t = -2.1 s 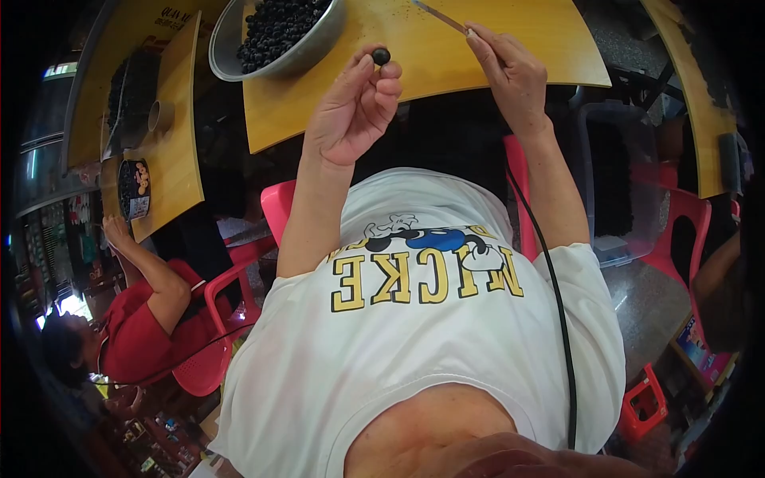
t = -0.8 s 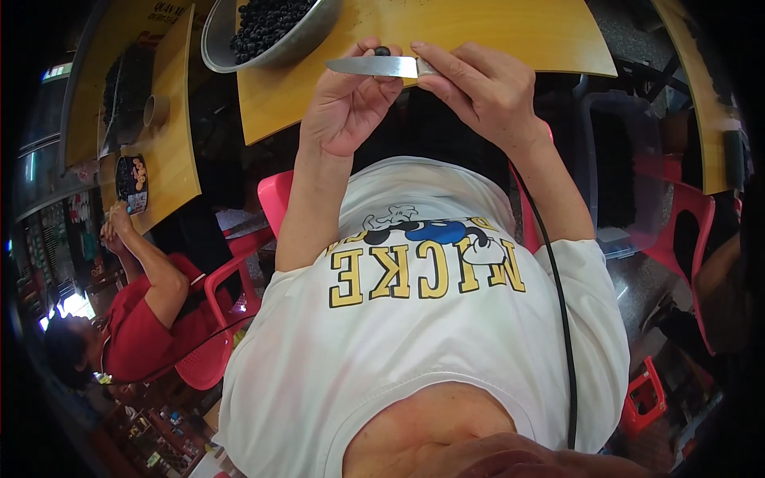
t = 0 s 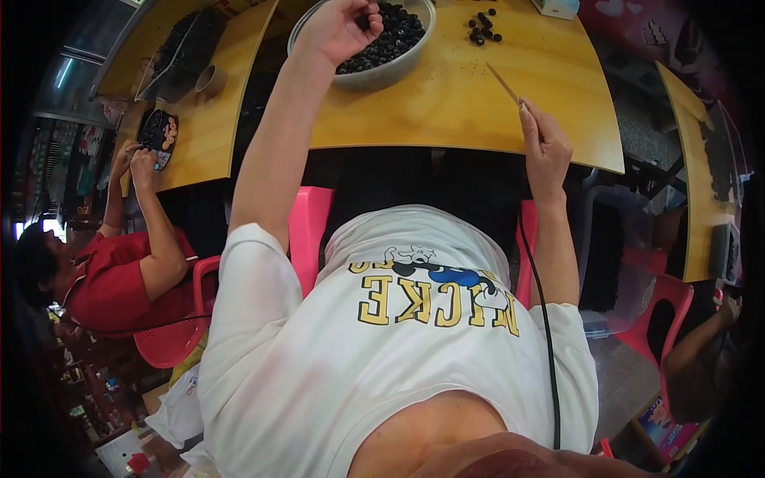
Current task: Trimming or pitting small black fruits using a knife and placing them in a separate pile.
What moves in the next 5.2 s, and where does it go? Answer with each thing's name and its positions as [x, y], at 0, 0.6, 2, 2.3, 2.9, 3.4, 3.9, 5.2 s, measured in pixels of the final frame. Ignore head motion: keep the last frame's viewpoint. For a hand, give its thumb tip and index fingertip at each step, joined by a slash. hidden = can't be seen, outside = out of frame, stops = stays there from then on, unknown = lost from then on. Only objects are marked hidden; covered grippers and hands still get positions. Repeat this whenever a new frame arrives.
small paring knife: [512, 94] [516, 94] [470, 134] [521, 95] [508, 102] [465, 137] [477, 113] [519, 93]
left hand: [356, 5]/[374, 1] [403, 18]/[402, 10] [440, 110]/[446, 108] [432, 109]/[439, 107] [439, 115]/[448, 103] [435, 118]/[447, 110] [438, 118]/[450, 109] [356, 62]/[356, 53]
right hand: [526, 112]/[526, 102] [531, 113]/[532, 102] [484, 150]/[493, 123] [526, 116]/[532, 100] [520, 119]/[525, 102] [480, 153]/[486, 127] [500, 134]/[508, 112] [532, 112]/[525, 105]

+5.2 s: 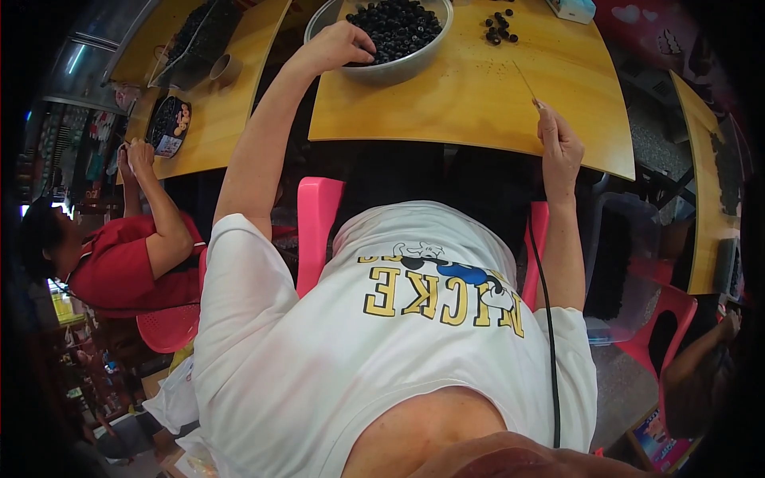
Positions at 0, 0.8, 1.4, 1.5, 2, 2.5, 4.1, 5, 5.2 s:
small paring knife: [531, 92] [524, 89] [499, 106] [492, 115] [479, 127] [484, 122] [474, 132] [517, 97] [521, 96]
small black fruits: hidden [477, 107] [465, 100] [463, 110] [468, 109] [466, 104] [465, 115] stops
left hand: [369, 56]/[369, 47] [469, 111]/[484, 93] [451, 97]/[464, 92] [451, 98]/[464, 94] [447, 101]/[460, 99] [446, 104]/[460, 99] [443, 110]/[458, 101] [444, 112]/[458, 106] [452, 110]/[469, 106]
right hand: [543, 112]/[537, 104] [539, 110]/[533, 100] [516, 127]/[513, 109] [507, 134]/[510, 112] [491, 145]/[502, 117] [499, 140]/[507, 115] [488, 149]/[496, 122] [522, 120]/[529, 102] [533, 112]/[539, 98]

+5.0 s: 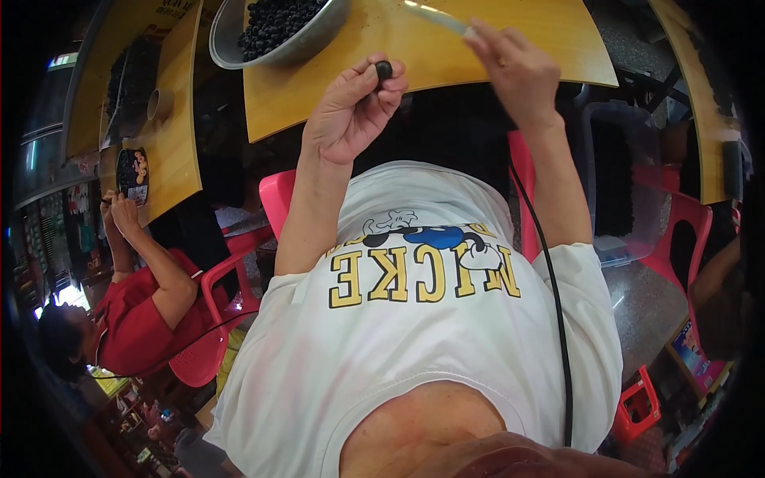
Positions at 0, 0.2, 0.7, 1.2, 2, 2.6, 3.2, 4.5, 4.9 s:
small paring knife: [452, 24] [458, 21] [473, 13] [470, 9] [467, 14] [421, 71] [421, 69] [462, 22] [464, 20]
small black fruits: [382, 71] [389, 65] [354, 51] hidden hidden hidden hidden hidden hidden
left hand: [366, 68]/[382, 57] [377, 63]/[396, 52] [341, 40]/[355, 24] outside [275, 5]/outside [382, 46]/[400, 33] [370, 56]/[390, 47] [277, 26]/[276, 18] outside
right hand: [467, 48]/[469, 26] [477, 36]/[480, 18] [495, 31]/[495, 21] [492, 30]/[490, 20] [488, 32]/[485, 22] [448, 81]/[448, 47] [443, 85]/[444, 51] [483, 37]/[482, 24] [482, 35]/[483, 22]

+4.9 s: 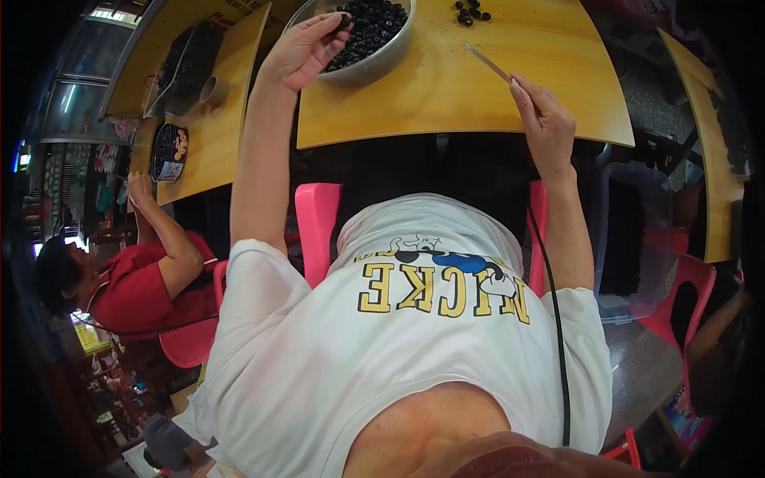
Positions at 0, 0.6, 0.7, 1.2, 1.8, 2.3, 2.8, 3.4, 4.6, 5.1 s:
small paring knife: [501, 73] [468, 103] [460, 111] [454, 111] [454, 108] [484, 75] [478, 81] [451, 120] [520, 67] [523, 60]
small black fruits: [343, 20] [439, 79] [439, 84] [439, 93] [429, 89] [437, 105] [437, 100] [440, 103] [429, 118] hidden
left hand: [334, 23]/[347, 24] [417, 77]/[435, 78] [418, 78]/[432, 79] [418, 85]/[432, 88] [408, 84]/[421, 87] [421, 93]/[436, 92] [420, 97]/[434, 89] [416, 100]/[430, 90] [416, 111]/[439, 105] [318, 57]/[328, 53]
right hand: [514, 88]/[516, 76] [492, 116]/[492, 90] [479, 128]/[483, 98] [472, 129]/[477, 99] [475, 121]/[478, 94] [500, 94]/[503, 81] [494, 101]/[497, 83] [471, 135]/[471, 105] [531, 86]/[530, 73] [538, 80]/[535, 69]

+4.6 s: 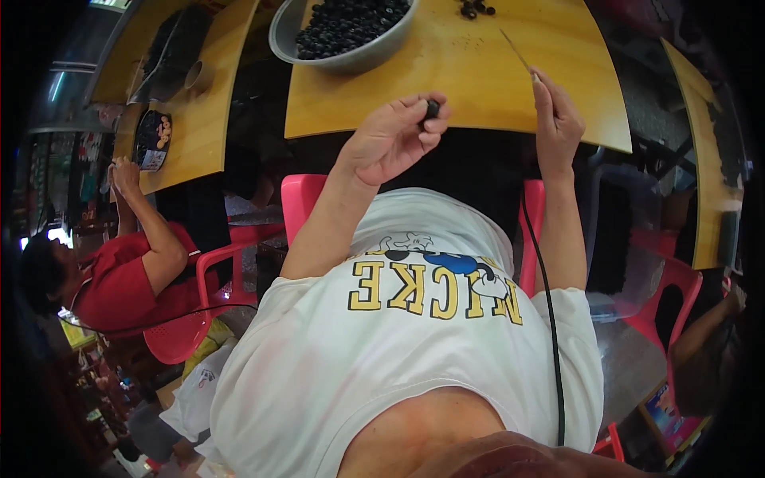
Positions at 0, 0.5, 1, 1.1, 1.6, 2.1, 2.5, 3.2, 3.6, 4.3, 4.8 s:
small paring knife: [526, 65] [529, 58] [531, 62] [535, 64] [532, 67] [515, 66] [512, 67] [515, 64] [557, 61] [568, 60] [556, 57]
small black fruit: hidden hidden hidden hidden hidden hidden hidden [426, 43] [469, 12] hidden hidden
left hand: [418, 102]/[442, 97] [316, 39]/[327, 36] outside outside outside [324, 25]/[321, 27] [340, 7]/[348, 5] [409, 41]/[426, 29] [450, 7]/[455, 3] outside [361, 20]/[362, 12]
right hand: [536, 85]/[536, 71] [543, 79]/[540, 67] [540, 80]/[536, 69] [548, 80]/[542, 70] [548, 88]/[544, 76] [531, 83]/[529, 75] [527, 84]/[528, 74] [528, 82]/[524, 70] [558, 80]/[546, 70] [573, 77]/[557, 65] [564, 77]/[549, 67]

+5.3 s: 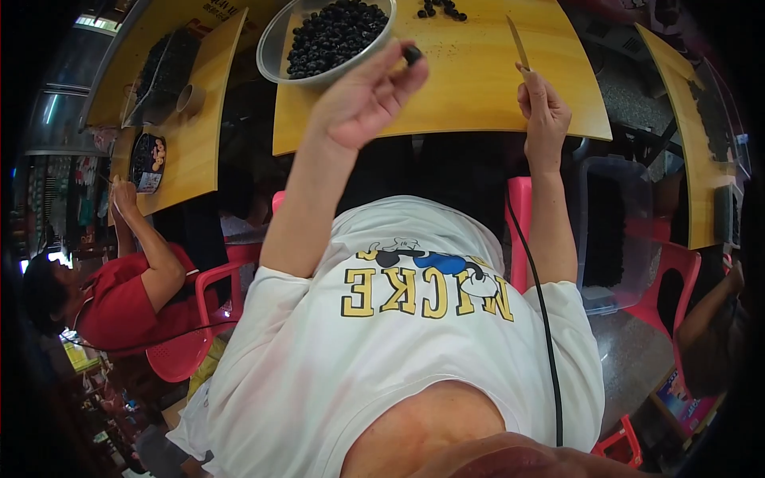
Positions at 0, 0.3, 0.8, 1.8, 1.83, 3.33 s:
small paring knife: [524, 59] [475, 77] [422, 127] [445, 94] [458, 83] [423, 125]
small black fruits: [411, 55] [420, 87] [415, 100] [410, 105] [409, 109] [414, 110]
left hand: [388, 48]/[402, 44] [407, 87]/[418, 77] [395, 94]/[411, 86] [392, 102]/[408, 95] [394, 105]/[410, 96] [390, 108]/[406, 98]
right hand: [531, 76]/[516, 70] [492, 93]/[481, 79] [445, 139]/[445, 109] [466, 109]/[470, 85] [477, 99]/[481, 78] [442, 138]/[441, 108]

